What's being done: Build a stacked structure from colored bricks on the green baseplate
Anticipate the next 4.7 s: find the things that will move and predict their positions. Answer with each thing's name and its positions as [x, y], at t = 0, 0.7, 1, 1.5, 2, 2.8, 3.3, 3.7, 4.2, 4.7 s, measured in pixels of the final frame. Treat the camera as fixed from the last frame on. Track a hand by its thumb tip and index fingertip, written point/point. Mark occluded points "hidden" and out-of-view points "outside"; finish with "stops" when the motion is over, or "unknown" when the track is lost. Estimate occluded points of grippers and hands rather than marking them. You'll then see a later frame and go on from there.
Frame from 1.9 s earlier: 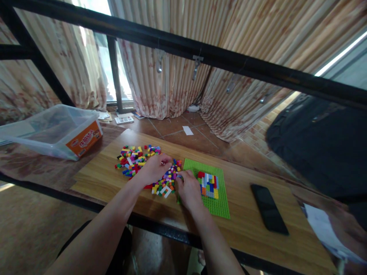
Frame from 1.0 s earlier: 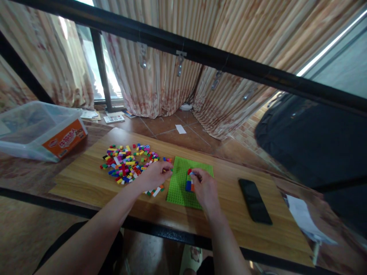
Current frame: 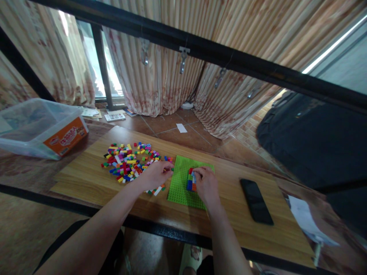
left hand: [173, 173]/[176, 173] [166, 164]/[169, 164] [158, 159]/[161, 158] [150, 154]/[153, 155] [148, 154]/[151, 155] [140, 154]/[142, 156] [131, 173]/[141, 172] [136, 171]/[141, 173] [151, 166]/[150, 166] [190, 176]/[189, 176]
right hand: [196, 172]/[191, 172] [194, 174]/[192, 173] [194, 174]/[193, 173] [194, 175]/[192, 173] [197, 170]/[199, 166] [193, 171]/[195, 169] [198, 169]/[198, 167] [222, 165]/[217, 164] [220, 165]/[215, 163] [188, 180]/[185, 173]

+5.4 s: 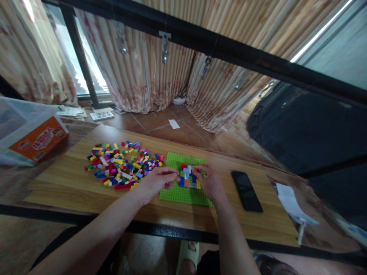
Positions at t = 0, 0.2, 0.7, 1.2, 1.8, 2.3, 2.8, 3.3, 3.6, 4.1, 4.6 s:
left hand: [179, 177]/[180, 175] [178, 176]/[179, 176] [178, 177]/[179, 177] [177, 177]/[179, 177] [178, 177]/[179, 178] [174, 174]/[174, 174] [161, 165]/[161, 167] [144, 168]/[145, 168] [133, 179]/[137, 178] [137, 177]/[140, 178] [160, 176]/[159, 176]
right hand: [196, 172]/[193, 170] [195, 172]/[191, 170] [195, 172]/[191, 171] [195, 172]/[193, 167] [194, 167]/[193, 165] [193, 167]/[190, 167] [206, 163]/[198, 165] [196, 168]/[194, 168] [197, 168]/[197, 166] [198, 166]/[198, 165] [194, 166]/[191, 165]

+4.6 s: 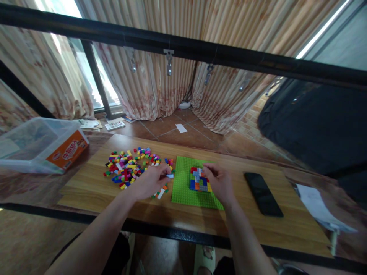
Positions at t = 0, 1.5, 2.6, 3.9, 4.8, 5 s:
pale blue-white brick: [170, 176] [204, 178] stops
long red brick: [137, 190] [137, 190] [137, 190] [137, 190] [152, 182] [168, 176]
left hand: [171, 179]/[170, 180] [180, 184]/[183, 183] [178, 184]/[181, 185] [143, 158]/[147, 159] [147, 160]/[149, 162] [166, 171]/[168, 174]
right hand: [203, 168]/[200, 167] [206, 180]/[204, 176] [204, 174]/[207, 169] [155, 197]/[150, 191] [148, 184]/[147, 182] [167, 179]/[166, 177]

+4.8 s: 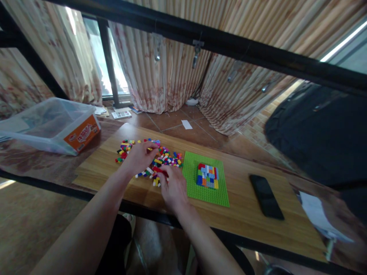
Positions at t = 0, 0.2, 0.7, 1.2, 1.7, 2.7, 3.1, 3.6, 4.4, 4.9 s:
long red brick: [162, 172] [179, 168] [191, 175] [208, 176] stops
left hand: [159, 151]/[160, 153] [178, 164]/[179, 167] [192, 174]/[199, 165] [195, 173]/[198, 165] [192, 170]/[192, 167] [192, 172]/[192, 171] [191, 172]/[191, 172] [189, 173]/[189, 173] [163, 155]/[168, 155] [149, 161]/[159, 160]
right hand: [159, 174]/[158, 172] [178, 171]/[176, 169] [194, 184]/[195, 167] [207, 184]/[207, 169] [209, 184]/[207, 172] [212, 181]/[212, 169] [211, 173]/[216, 164] [207, 174]/[216, 166] [221, 167]/[222, 161] [214, 168]/[214, 164]

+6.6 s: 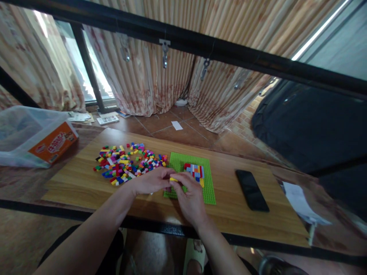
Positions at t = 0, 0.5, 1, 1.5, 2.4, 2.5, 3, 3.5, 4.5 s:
small yellow brick: [173, 180] [204, 172] [200, 178] [202, 176] [200, 179] stops
left hand: [178, 186]/[177, 185] [175, 181]/[175, 180] [175, 181]/[175, 182] [175, 182]/[174, 181] [174, 180]/[174, 180] [174, 180]/[174, 180] [173, 181]/[174, 180] [173, 182]/[174, 180] [152, 162]/[154, 165]
right hand: [175, 181]/[170, 178] [208, 175]/[205, 175] [201, 179]/[198, 180] [204, 175]/[203, 175] [199, 179]/[198, 179] [200, 179]/[198, 179] [200, 179]/[200, 178] [198, 177]/[202, 177] [169, 186]/[165, 187]

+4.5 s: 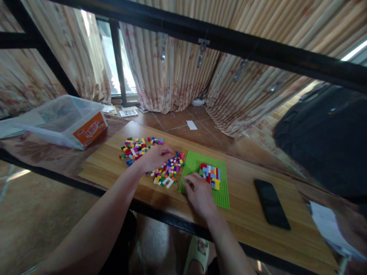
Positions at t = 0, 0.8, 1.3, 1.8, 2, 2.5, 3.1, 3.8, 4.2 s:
small purple brick: hidden hidden [178, 170] [182, 164] [184, 165] [183, 168] [183, 171] [217, 179] [212, 177]
left hand: [171, 157]/[172, 160] [163, 157]/[164, 160] [164, 157]/[166, 159] [184, 161]/[184, 160] [186, 161]/[185, 161] [187, 171]/[188, 173] [179, 166]/[181, 168] [173, 164]/[173, 167] [174, 162]/[173, 166]
right hand: [185, 183]/[181, 183] [177, 171]/[174, 166] [178, 172]/[174, 167] [186, 168]/[184, 156] [185, 169]/[184, 158] [184, 174]/[185, 163] [182, 175]/[180, 165] [216, 180]/[215, 175] [213, 181]/[209, 176]

